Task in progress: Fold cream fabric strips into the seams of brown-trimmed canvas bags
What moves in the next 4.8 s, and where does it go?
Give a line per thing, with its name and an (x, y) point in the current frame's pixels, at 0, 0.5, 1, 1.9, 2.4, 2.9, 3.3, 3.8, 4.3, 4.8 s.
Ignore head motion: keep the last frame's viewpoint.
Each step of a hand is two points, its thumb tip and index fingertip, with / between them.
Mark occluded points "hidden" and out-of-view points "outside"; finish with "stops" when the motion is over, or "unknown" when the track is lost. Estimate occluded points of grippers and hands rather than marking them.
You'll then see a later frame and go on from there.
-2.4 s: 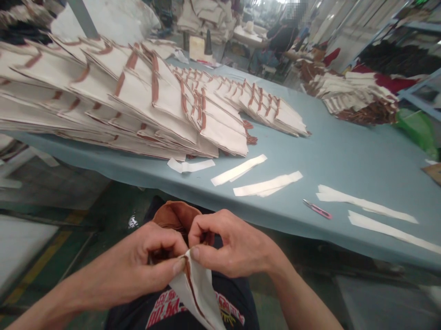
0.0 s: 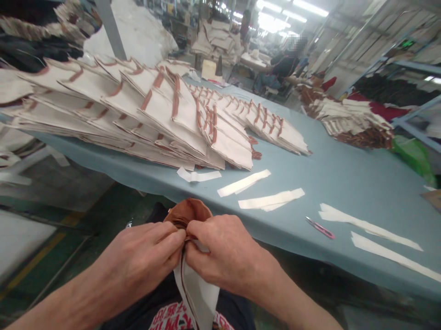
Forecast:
cream canvas bag with brown trim: (194, 266) (189, 262) (193, 261) (186, 273) (184, 273) (189, 273) (187, 273) (182, 273) (195, 259) (203, 264)
right hand: (191, 247)/(198, 256) (192, 256)/(202, 258) (179, 264)/(201, 261) (192, 256)/(202, 264) (185, 258)/(198, 270) (192, 264)/(203, 274) (206, 262)/(201, 276) (191, 259)/(192, 277) (207, 258)/(212, 276) (215, 254)/(219, 274)

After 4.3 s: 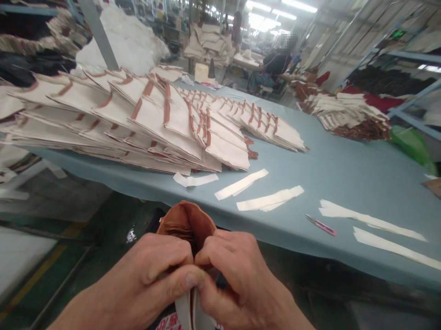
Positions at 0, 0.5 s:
cream canvas bag with brown trim: (189, 270) (198, 275)
left hand: (198, 260)/(170, 293) (204, 253)/(182, 284)
right hand: (201, 268)/(206, 287) (209, 264)/(214, 284)

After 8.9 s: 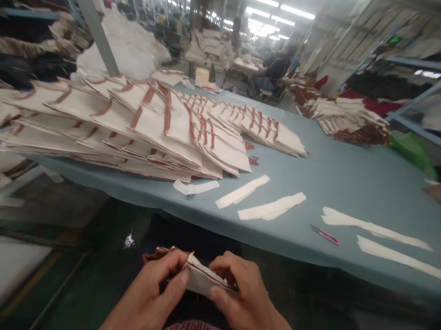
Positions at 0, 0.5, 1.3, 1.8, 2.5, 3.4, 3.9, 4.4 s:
cream canvas bag with brown trim: (200, 278) (202, 269) (199, 288) (184, 281) (182, 284) (186, 286) (177, 305) (195, 307)
left hand: (188, 269)/(194, 283) (198, 283)/(198, 300) (205, 277)/(199, 301) (182, 271)/(174, 301) (180, 256)/(179, 295) (171, 252)/(166, 269) unknown
right hand: (204, 282)/(208, 278) (199, 290)/(212, 277) (197, 278)/(206, 284) (179, 285)/(186, 296) (193, 282)/(192, 291) (208, 273)/(207, 275) (206, 284)/(202, 295) outside/(187, 304)

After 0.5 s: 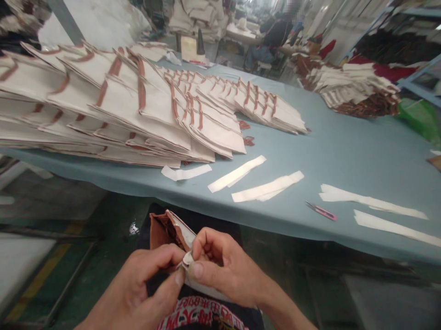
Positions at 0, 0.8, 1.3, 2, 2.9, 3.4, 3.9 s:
cream canvas bag with brown trim: (186, 257) (184, 274) (170, 268) (168, 271) (174, 272) (164, 291) (176, 295)
left hand: (183, 269)/(185, 285) (190, 263)/(186, 287) (165, 259)/(159, 288) (160, 246)/(166, 281) (153, 241)/(152, 257) unknown
right hand: (172, 282)/(196, 263) (181, 265)/(192, 270) (164, 273)/(174, 282) (178, 269)/(180, 277) (198, 257)/(198, 259) (194, 269)/(190, 280) outside/(166, 294)

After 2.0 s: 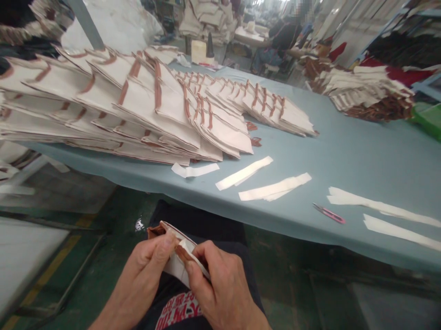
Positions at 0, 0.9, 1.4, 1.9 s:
cream canvas bag with brown trim: (181, 258) (185, 261) (176, 277) (191, 278)
left hand: (175, 233)/(178, 268) (168, 229)/(165, 245) unknown
right hand: (190, 257)/(191, 265) (207, 249)/(207, 251) (204, 259)/(201, 269) (176, 325)/(182, 276)

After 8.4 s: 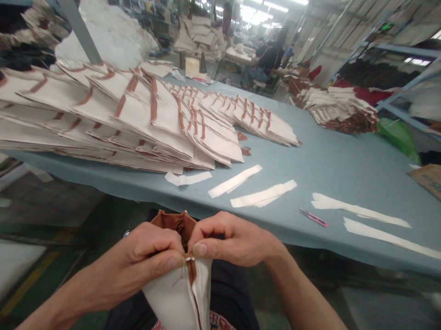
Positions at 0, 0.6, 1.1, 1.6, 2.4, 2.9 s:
cream canvas bag with brown trim: (181, 278) (176, 263) (178, 279) (185, 273) (184, 271) (179, 269)
left hand: (187, 253)/(170, 281) (179, 239)/(166, 257) (177, 264)/(161, 287) (190, 257)/(157, 280) (189, 249)/(167, 269) (191, 239)/(164, 256)
right hand: (184, 266)/(198, 263) (175, 248)/(192, 249) (187, 263)/(194, 270) (188, 263)/(194, 270) (188, 251)/(197, 258) (183, 245)/(195, 246)

